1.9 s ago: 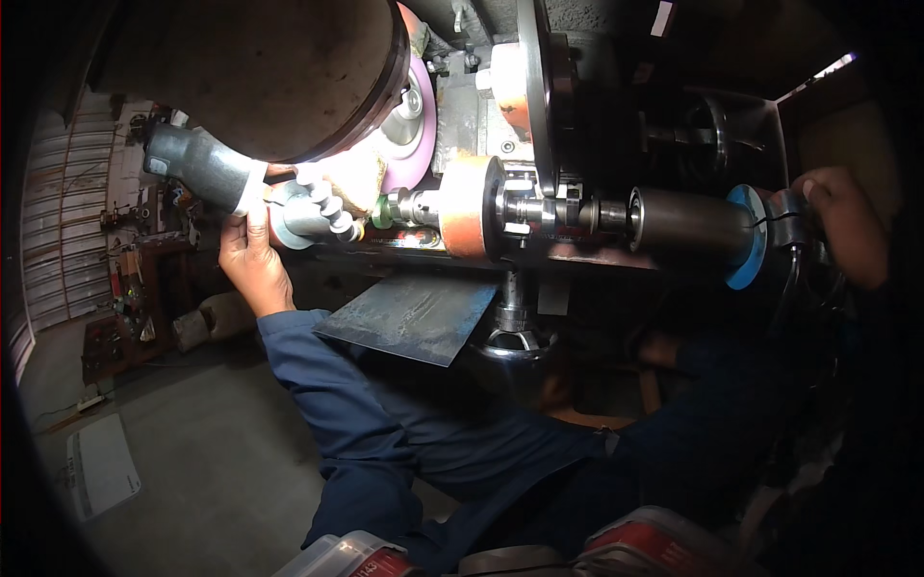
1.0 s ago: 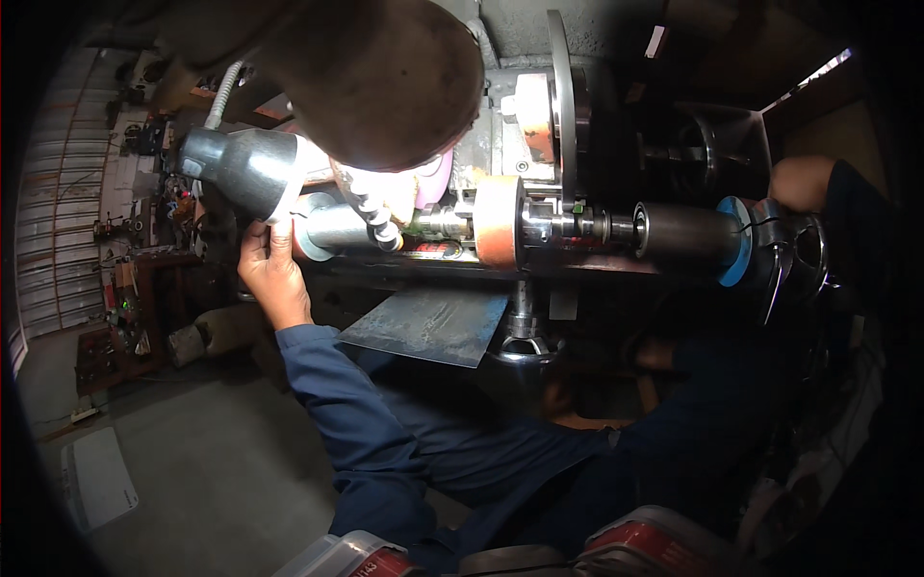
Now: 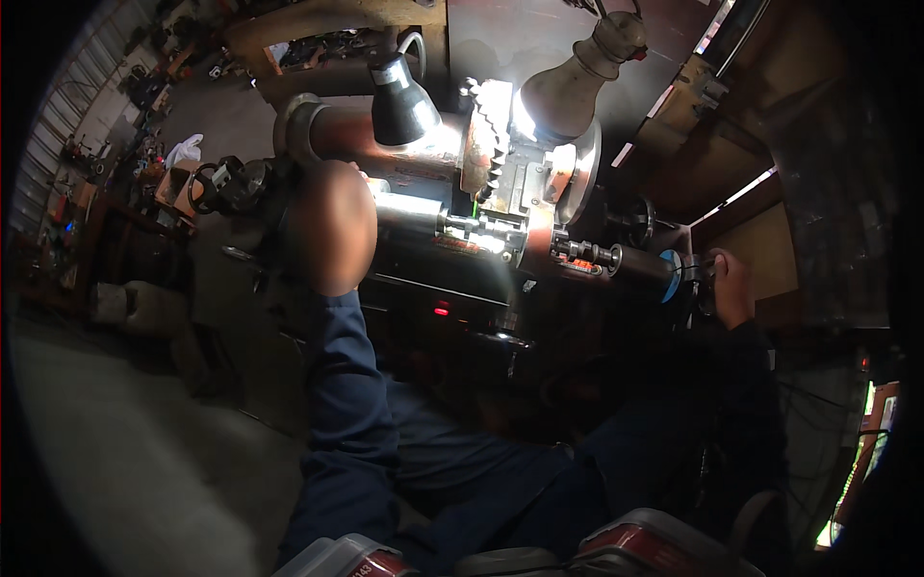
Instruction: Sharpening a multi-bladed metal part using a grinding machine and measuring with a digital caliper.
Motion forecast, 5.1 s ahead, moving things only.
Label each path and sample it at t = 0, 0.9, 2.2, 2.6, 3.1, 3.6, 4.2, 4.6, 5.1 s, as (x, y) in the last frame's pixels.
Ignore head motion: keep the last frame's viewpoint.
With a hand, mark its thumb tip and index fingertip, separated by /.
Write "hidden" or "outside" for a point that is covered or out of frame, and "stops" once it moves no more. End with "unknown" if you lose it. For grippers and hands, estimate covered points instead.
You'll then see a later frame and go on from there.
segmented flexible coolant hose: (494, 144) (494, 144) (494, 144) (506, 135) (481, 142) (478, 143) (468, 161) stops
steel camshaft with orange ring: (531, 241) (531, 240) (536, 252) (494, 234) (480, 233) (473, 235) (536, 247) stops
left hand: (366, 188)/(358, 170) (488, 263)/(470, 211) (372, 166)/(364, 184) (378, 161)/(371, 175) (377, 165)/(368, 178) (421, 202)/(398, 192) (447, 228)/(424, 203) (444, 223)/(428, 202) (444, 220)/(426, 206)
right hand: (719, 251)/(714, 249) (725, 270)/(725, 257) (705, 288)/(725, 268) (490, 169)/(512, 168) (470, 190)/(467, 179) (460, 179)/(468, 191) (717, 247)/(722, 248) (709, 314)/(729, 305) (705, 312)/(726, 301)

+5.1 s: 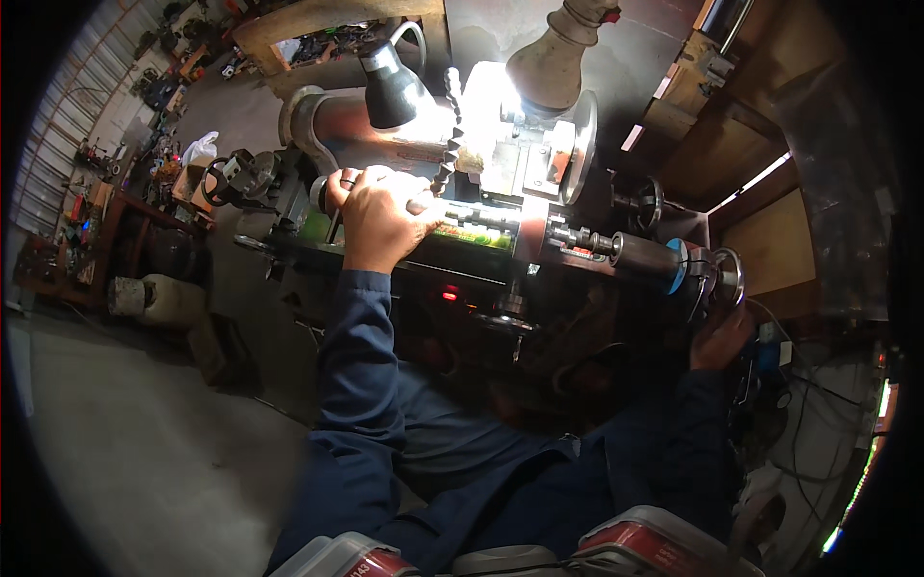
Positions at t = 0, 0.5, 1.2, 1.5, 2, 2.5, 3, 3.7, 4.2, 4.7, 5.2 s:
segmented flexible coolant hose: (455, 137) (455, 137) (455, 137) (455, 137) (455, 137) (455, 137) (453, 136) (478, 138) (484, 145) stops
steel camshaft with orange ring: (528, 229) (521, 232) (517, 234) (517, 233) (515, 234) (526, 230) (478, 215) (512, 228) (527, 237) stops
left hand: (439, 203)/(421, 190) (439, 218)/(413, 199) (424, 215)/(416, 195) (422, 212)/(413, 194) (432, 211)/(407, 200) (448, 218)/(414, 194) (445, 222)/(417, 191) (437, 223)/(414, 193) (459, 235)/(421, 195) (453, 237)/(416, 197) (448, 235)/(416, 199)
right hand: (715, 296)/(737, 285) (729, 254)/(729, 239) (724, 238)/(723, 223) (735, 253)/(737, 235) (718, 281)/(744, 260) (720, 280)/(739, 265) (463, 166)/(483, 177) (470, 161)/(500, 181) (708, 208)/(722, 202) (719, 304)/(733, 294) (728, 258)/(732, 263)

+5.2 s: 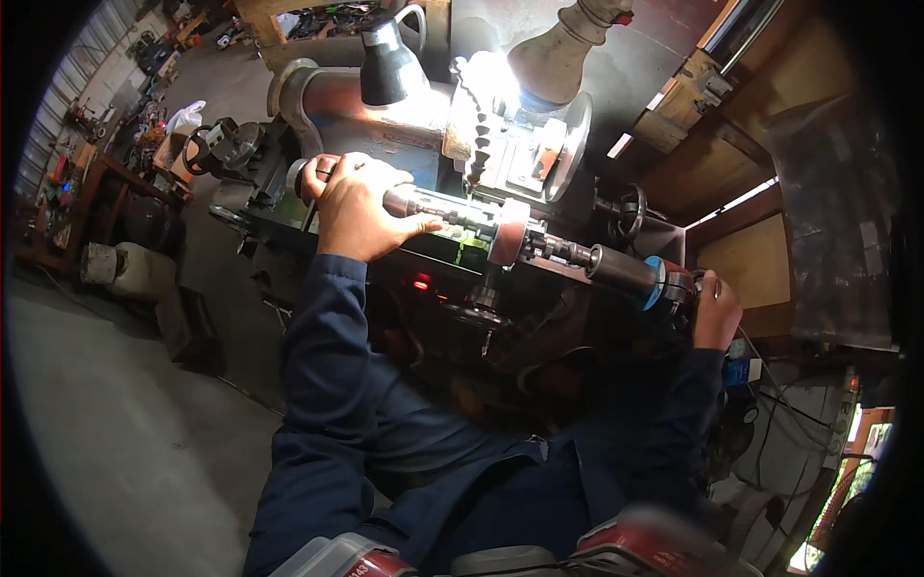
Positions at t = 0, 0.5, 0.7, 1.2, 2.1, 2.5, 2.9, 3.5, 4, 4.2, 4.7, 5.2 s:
segmented flexible coolant hose: (481, 133) (481, 133) (481, 133) (481, 133) (481, 133) (482, 127) (482, 112) (473, 122) (471, 125) (466, 125) (462, 129) (455, 125)
chrome spindle handwheel: (702, 299) (705, 286) (704, 289) (704, 305) (698, 317) stops
steel camshaft with orange ring: (507, 232) (512, 223) (514, 221) (516, 238) (465, 264) stops
swinging work fixture with red spindle housing: (342, 185) (348, 173) (347, 172) (346, 189) (336, 210) stops
left hand: (433, 218)/(404, 179) (435, 208)/(408, 171) (434, 206)/(406, 169) (426, 202)/(403, 181) (264, 115)/(277, 107) (407, 56)/(422, 42) (445, 67)/(457, 62) (464, 70)/(468, 78) (464, 51)/(469, 57) (435, 21)/(447, 18) (233, 195)/(233, 189) (226, 184)/(221, 181)
right hand: (710, 273)/(713, 280) (729, 262)/(743, 252) (704, 281)/(717, 265) (703, 320)/(709, 321) (715, 330)/(716, 323) (516, 174)/(521, 181) (479, 173)/(492, 192) (479, 175)/(503, 191) (459, 185)/(472, 181) (473, 169)/(483, 171) (442, 172)/(449, 178) (429, 169)/(433, 177)

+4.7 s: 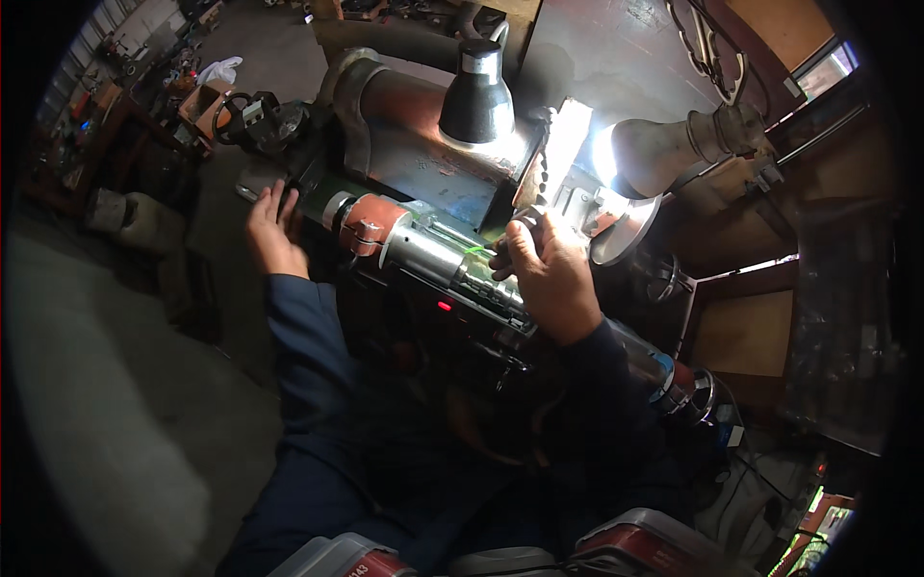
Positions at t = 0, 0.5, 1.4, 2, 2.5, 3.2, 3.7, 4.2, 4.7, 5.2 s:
segmented flexible coolant hose: (543, 185) (537, 180) (541, 181) (555, 185) (525, 169) (537, 164) (532, 160) (531, 153) (530, 153) (530, 145)
left hand: (267, 185)/(266, 176) (260, 171)/(254, 164) (273, 159)/(268, 154) (271, 159)/(269, 154) (277, 154)/(275, 149) (379, 141)/(396, 157) (374, 135)/(397, 153) (384, 142)/(415, 184) (408, 164)/(413, 204) (406, 164)/(400, 199)
right hand: (512, 224)/(515, 229) (499, 218)/(499, 225) (506, 221)/(505, 223) (528, 232)/(531, 235) (484, 205)/(491, 209) (497, 200)/(495, 198) (491, 193)/(496, 196) (484, 179)/(486, 184) (488, 184)/(491, 191) (487, 187)/(491, 192)

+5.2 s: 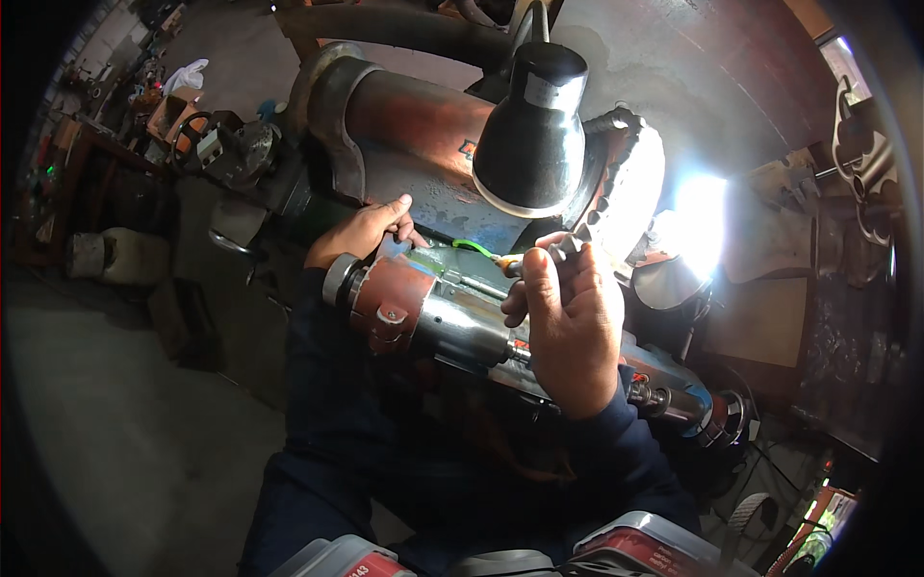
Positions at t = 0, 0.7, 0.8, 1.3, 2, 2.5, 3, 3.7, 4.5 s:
segmented flexible coolant hose: (598, 206) (607, 210) (606, 212) (606, 211) (610, 218) (583, 206) (582, 196) (597, 210) (578, 198)
left hand: (404, 191)/(402, 235) (405, 199)/(392, 240) (404, 200)/(392, 239) (404, 200)/(391, 240) (407, 199)/(394, 239) (367, 163)/(369, 199) (337, 155)/(338, 184) (351, 158)/(349, 180) (359, 163)/(356, 191)
right hand: (533, 255)/(535, 256) (533, 265)/(538, 256) (535, 267)/(542, 257) (533, 269)/(541, 253) (531, 274)/(546, 256) (528, 254)/(531, 243) (507, 238)/(513, 232) (531, 258)/(540, 252) (503, 243)/(512, 234)

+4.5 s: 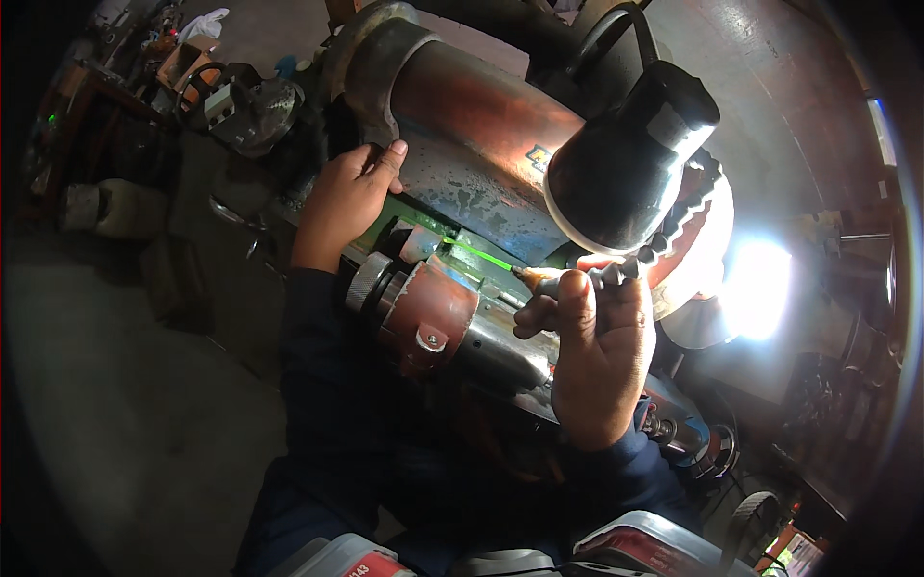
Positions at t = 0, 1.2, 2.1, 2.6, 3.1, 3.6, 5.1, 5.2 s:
segmented flexible coolant hose: (660, 242) (655, 239) (649, 242) (648, 244) (650, 249) (648, 250) (630, 250) (641, 252)
left hand: (405, 141)/(393, 170) (372, 120)/(368, 148) (306, 110)/(320, 133) (283, 110)/(300, 125) (286, 110)/(307, 128) stops
right hand: (575, 274)/(581, 263) (569, 258)/(577, 245) (568, 256)/(567, 253) (573, 252)/(565, 247) (579, 268)/(567, 255) (573, 267)/(560, 258) (546, 265)/(548, 261) (551, 268)/(552, 264)

